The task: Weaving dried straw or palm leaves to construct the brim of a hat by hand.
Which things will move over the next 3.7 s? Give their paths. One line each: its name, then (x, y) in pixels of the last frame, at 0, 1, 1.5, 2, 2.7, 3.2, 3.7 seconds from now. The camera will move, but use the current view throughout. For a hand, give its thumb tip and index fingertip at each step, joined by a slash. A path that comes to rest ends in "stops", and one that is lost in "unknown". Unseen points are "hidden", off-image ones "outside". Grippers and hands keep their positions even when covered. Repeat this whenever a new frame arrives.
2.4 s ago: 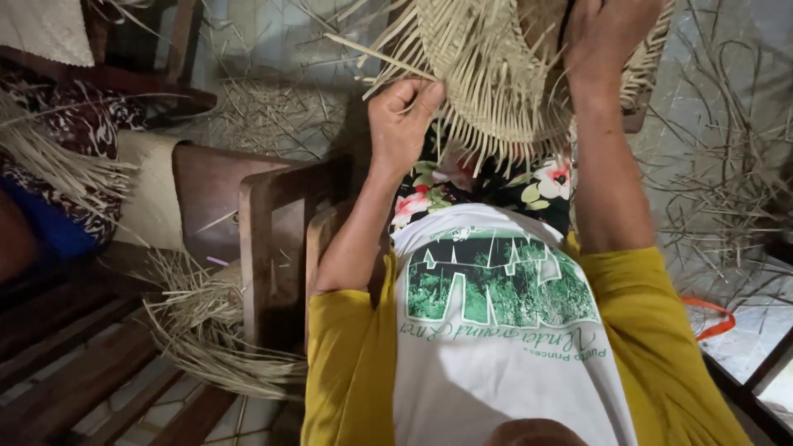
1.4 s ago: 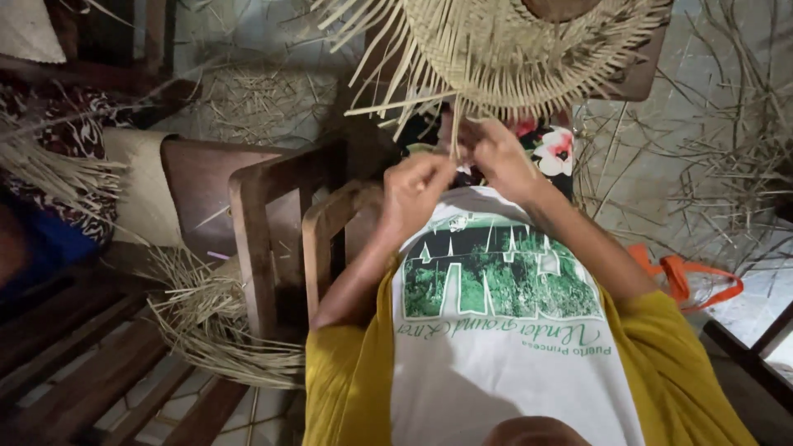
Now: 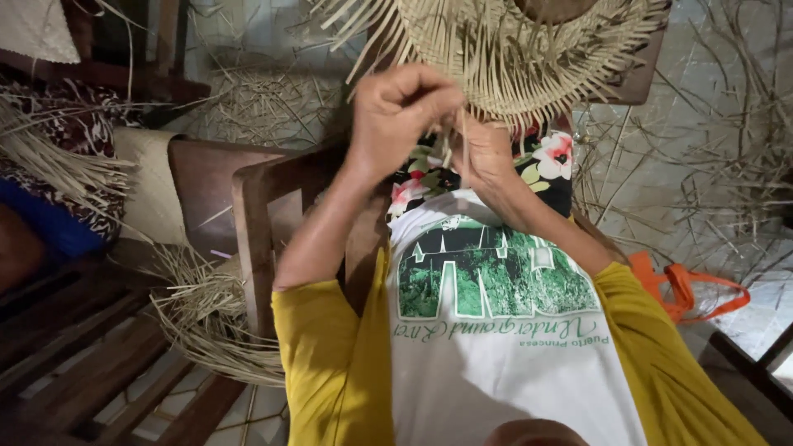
left hand: (458, 95)/(459, 97) (452, 105)/(450, 118) (452, 95)/(453, 103) stops
right hand: (448, 109)/(448, 117) (455, 105)/(455, 117) (461, 105)/(457, 133) (457, 110)/(462, 131) (446, 115)/(456, 140) stops

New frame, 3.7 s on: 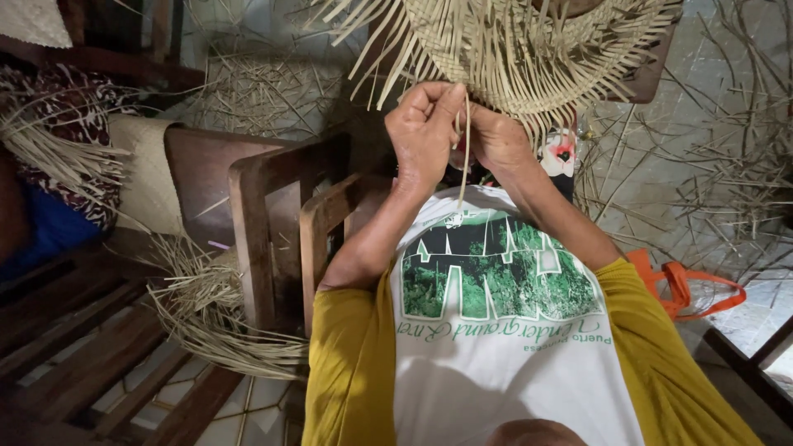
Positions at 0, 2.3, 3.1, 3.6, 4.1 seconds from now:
right hand: (455, 107)/(464, 132) (450, 99)/(450, 123) (452, 115)/(436, 114) (452, 108)/(439, 101) (455, 95)/(452, 120)

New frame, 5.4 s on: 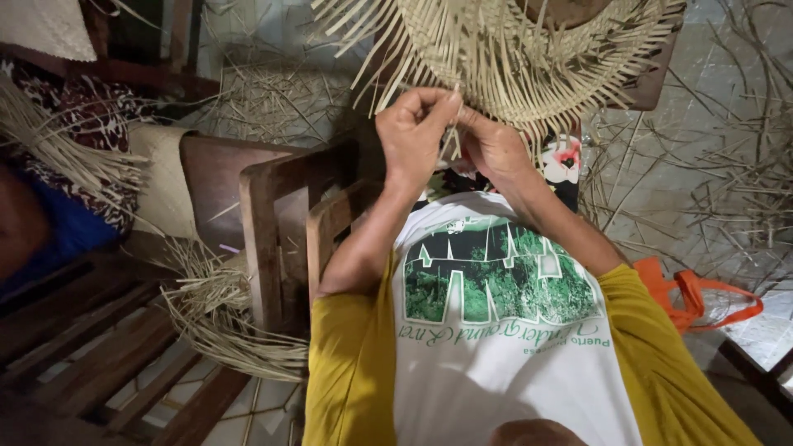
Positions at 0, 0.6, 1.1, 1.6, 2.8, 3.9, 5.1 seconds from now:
left hand: (455, 96)/(455, 101) (438, 57)/(465, 51) unknown
right hand: (450, 103)/(430, 113) (456, 106)/(451, 109) (454, 95)/(448, 120) (449, 116)/(441, 133) (460, 116)/(455, 137) (460, 116)/(451, 125) (468, 124)/(459, 130)

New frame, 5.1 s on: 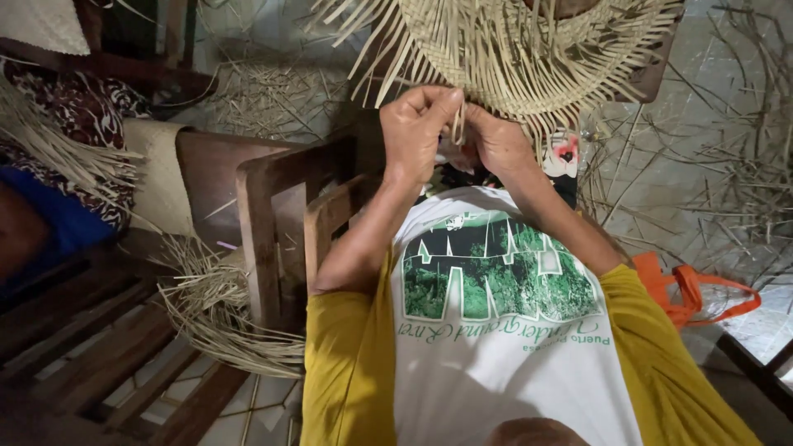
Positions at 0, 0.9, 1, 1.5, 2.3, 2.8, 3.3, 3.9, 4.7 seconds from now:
left hand: (462, 91)/(457, 93) (460, 108)/(461, 99) (450, 103)/(457, 85) (455, 68)/(459, 73) (439, 65)/(428, 28) (459, 115)/(472, 108) (428, 90)/(453, 57) (460, 107)/(462, 106) (464, 86)/(458, 97)
right hand: (469, 118)/(460, 125) (463, 116)/(450, 129) (461, 106)/(449, 129) (458, 106)/(448, 119) (453, 103)/(445, 130) (467, 108)/(454, 113) (459, 100)/(445, 100) (467, 101)/(454, 112) (461, 94)/(443, 100)

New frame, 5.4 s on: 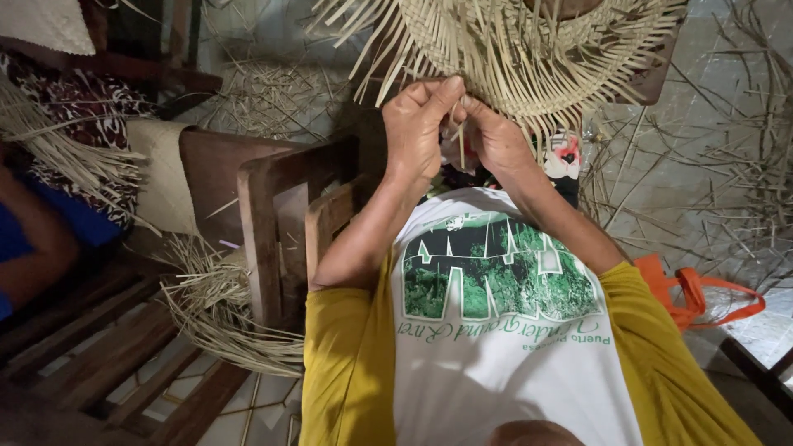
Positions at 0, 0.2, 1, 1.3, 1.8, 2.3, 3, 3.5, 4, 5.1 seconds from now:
left hand: (460, 85)/(456, 86) (458, 93)/(457, 91) (459, 87)/(454, 96) (460, 84)/(455, 86) (460, 89)/(454, 88) (458, 80)/(453, 86) (455, 84)/(458, 102) (456, 74)/(459, 63) (468, 80)/(466, 78) (448, 76)/(452, 95)
right hand: (462, 95)/(458, 121) (461, 94)/(454, 126) (459, 96)/(456, 121) (455, 97)/(453, 123) (453, 94)/(455, 129) (458, 93)/(434, 106) (458, 93)/(439, 111) (456, 110)/(455, 115) (460, 98)/(451, 118) (453, 100)/(439, 110)

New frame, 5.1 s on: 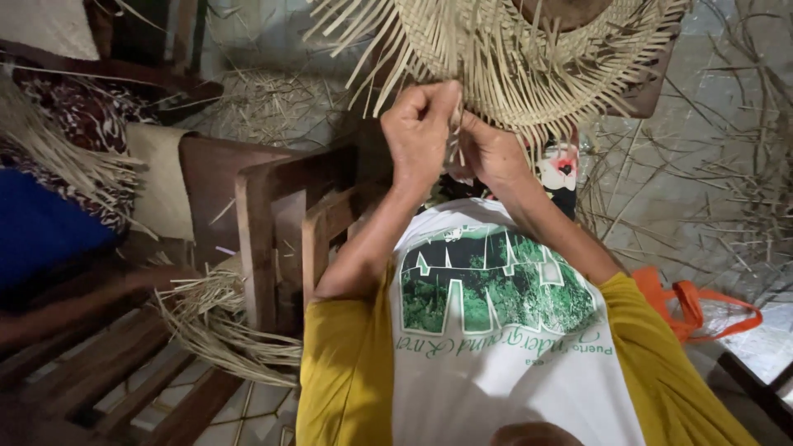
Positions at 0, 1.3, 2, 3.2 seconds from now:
partly woven straw hat: (523, 59) (515, 39) stops
left hand: (452, 86)/(456, 105) (467, 99)/(455, 119) (468, 90)/(460, 107) (460, 90)/(435, 131)
right hand: (457, 109)/(442, 119) (497, 59)/(497, 59) (498, 70)/(481, 48) (476, 75)/(481, 54)

